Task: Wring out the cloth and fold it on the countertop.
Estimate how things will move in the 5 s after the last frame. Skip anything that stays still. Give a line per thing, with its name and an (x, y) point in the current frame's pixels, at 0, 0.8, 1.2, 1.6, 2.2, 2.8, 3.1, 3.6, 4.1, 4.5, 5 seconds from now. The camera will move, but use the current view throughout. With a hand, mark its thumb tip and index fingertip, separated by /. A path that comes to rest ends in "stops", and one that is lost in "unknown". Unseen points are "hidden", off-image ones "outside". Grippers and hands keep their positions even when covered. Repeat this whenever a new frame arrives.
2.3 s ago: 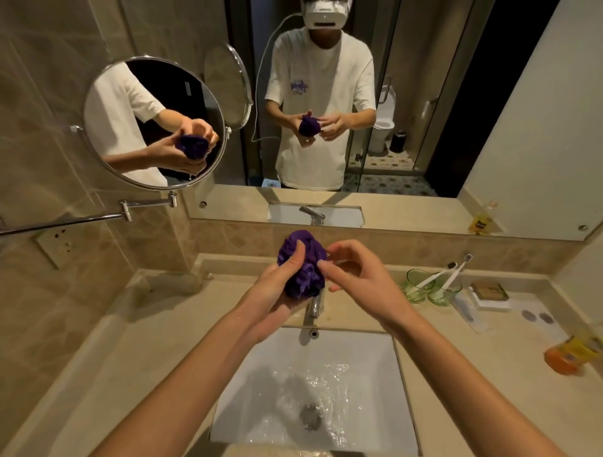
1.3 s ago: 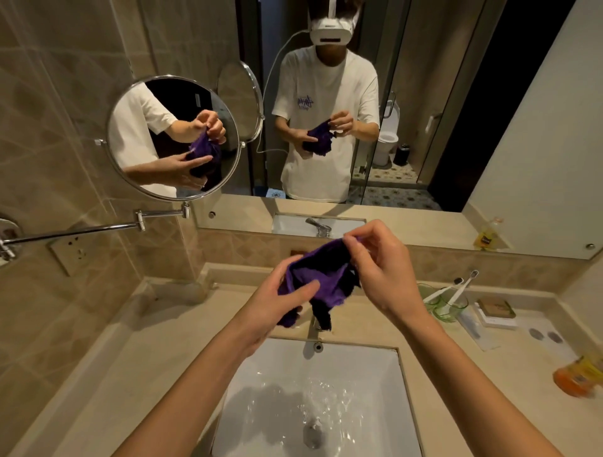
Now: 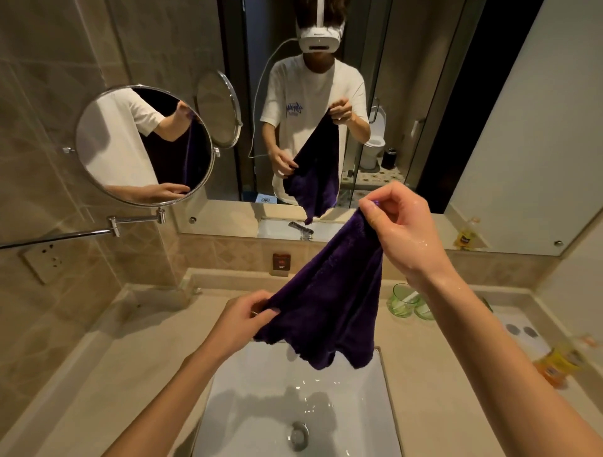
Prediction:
purple cloth: (332, 300) (374, 326) (345, 325) (355, 347) (422, 348) (497, 331) (524, 349) (504, 451) outside (492, 452) (465, 429)
left hand: (273, 310)/(286, 304) (253, 294)/(266, 296) (256, 280)/(266, 289) (253, 279)/(259, 284) (320, 288)/(325, 292) (404, 288)/(407, 287) (421, 338)/(433, 336) outside outside (406, 432)/(414, 434) (388, 379)/(390, 383)
right hand: (363, 200)/(361, 205) (473, 254)/(471, 258) (463, 281)/(463, 285) (469, 296)/(470, 300) (550, 321)/(548, 327) (600, 299)/(591, 302) outside outside outside outside (529, 400)/(527, 402)

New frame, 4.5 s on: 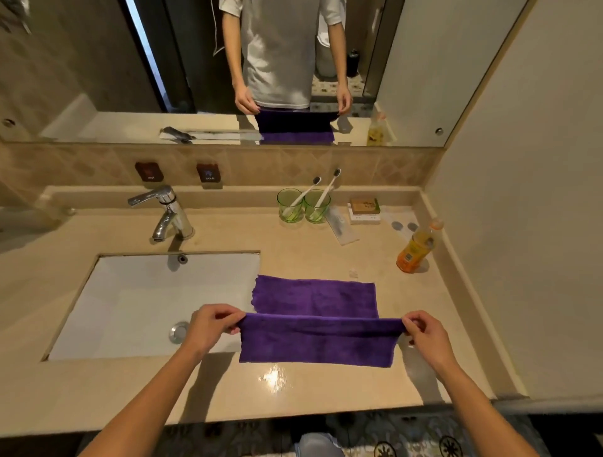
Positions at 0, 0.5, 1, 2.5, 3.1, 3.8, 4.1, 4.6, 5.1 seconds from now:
purple cloth: (317, 325) (316, 311) (316, 313) (312, 310) (301, 310) (326, 306) (324, 309) (328, 314) (327, 315)
left hand: (239, 317)/(244, 317) (253, 277)/(255, 280) (250, 292)/(250, 301) (251, 327)/(239, 331) (237, 325)/(226, 327) (312, 318)/(313, 313) (344, 331)/(345, 326) (338, 347)/(347, 346) (314, 327)/(314, 312)
right hand: (406, 323)/(402, 325) (384, 283)/(382, 285) (368, 272)/(370, 270) (266, 272)/(260, 276) (251, 263)/(244, 268) (343, 273)/(336, 270) (360, 286)/(360, 284) (378, 297)/(365, 291) (343, 335)/(350, 328)

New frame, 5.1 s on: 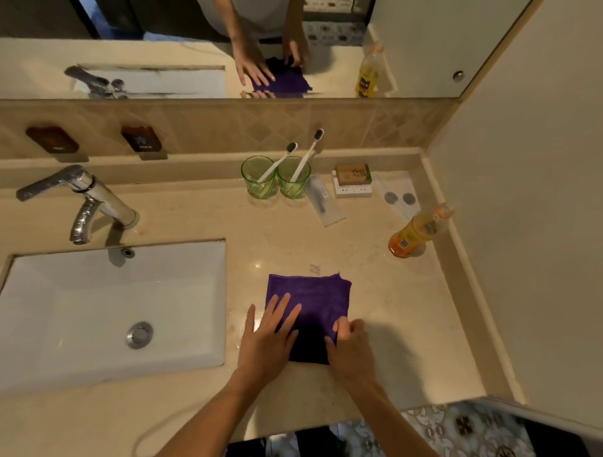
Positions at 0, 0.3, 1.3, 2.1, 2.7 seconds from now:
purple cloth: (308, 317) (306, 318) (289, 336) (263, 260) (261, 234)
left hand: (293, 333)/(293, 312) (290, 333)/(290, 312) (274, 330)/(272, 310) (249, 254)/(249, 234) (249, 229)/(249, 214)
right hand: (326, 340)/(334, 331) (341, 349)/(337, 342) (285, 334)/(287, 306) (260, 253)/(262, 232) (258, 228)/(259, 209)

